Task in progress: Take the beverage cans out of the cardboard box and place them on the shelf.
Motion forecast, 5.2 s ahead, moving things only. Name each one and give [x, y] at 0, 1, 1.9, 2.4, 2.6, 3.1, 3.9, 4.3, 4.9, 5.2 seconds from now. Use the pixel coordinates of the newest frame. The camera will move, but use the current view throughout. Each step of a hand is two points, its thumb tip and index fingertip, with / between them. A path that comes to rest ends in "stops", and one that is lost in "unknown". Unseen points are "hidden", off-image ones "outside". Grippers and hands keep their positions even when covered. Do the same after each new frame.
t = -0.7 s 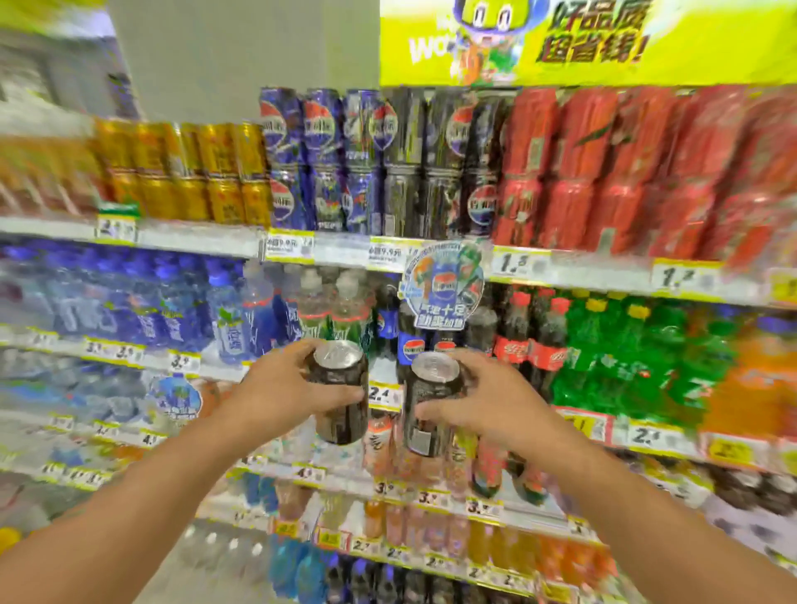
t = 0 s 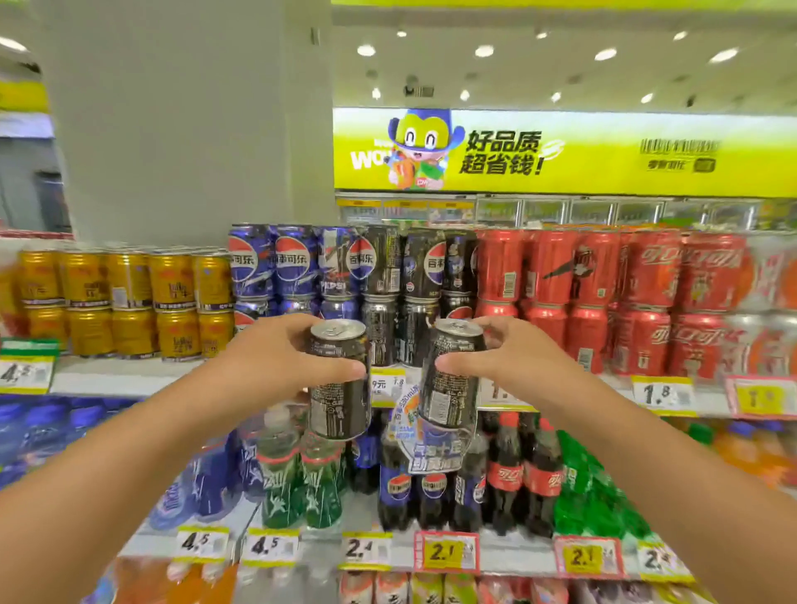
black Pepsi can: [451, 374] [455, 330] stops
black Pepsi can: [339, 380] [367, 337] [378, 340] [386, 343] [390, 339] [411, 334] [457, 274] [465, 257] [458, 259] [458, 260]
left hand: [363, 369]/[350, 339] [389, 327]/[382, 310] [401, 331]/[393, 306] [412, 332]/[399, 307] [416, 327]/[405, 307] [432, 315]/[424, 300] [401, 380]/[394, 332] [403, 380]/[397, 329] [399, 377]/[396, 328] [401, 374]/[397, 325]
right hand: [441, 360]/[459, 327] [427, 312]/[460, 312] [449, 339]/[479, 342] [446, 337]/[472, 344] [451, 326]/[471, 340] [399, 344]/[408, 317] [440, 265]/[461, 271] [438, 247]/[477, 252] stops

